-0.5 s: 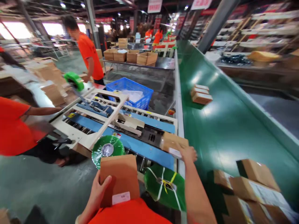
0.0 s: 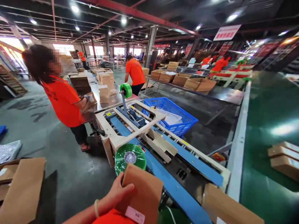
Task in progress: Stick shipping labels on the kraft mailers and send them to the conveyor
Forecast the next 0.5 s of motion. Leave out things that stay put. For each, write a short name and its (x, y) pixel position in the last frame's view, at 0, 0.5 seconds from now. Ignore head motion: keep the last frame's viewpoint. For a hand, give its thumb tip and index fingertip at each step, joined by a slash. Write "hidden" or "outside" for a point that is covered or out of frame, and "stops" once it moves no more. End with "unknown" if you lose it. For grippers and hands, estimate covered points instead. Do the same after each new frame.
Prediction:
kraft mailer with white label: (140, 194) (156, 205)
kraft mailer with white label: (223, 201) (236, 202)
left hand: (135, 185)/(131, 177) (141, 185)/(145, 179)

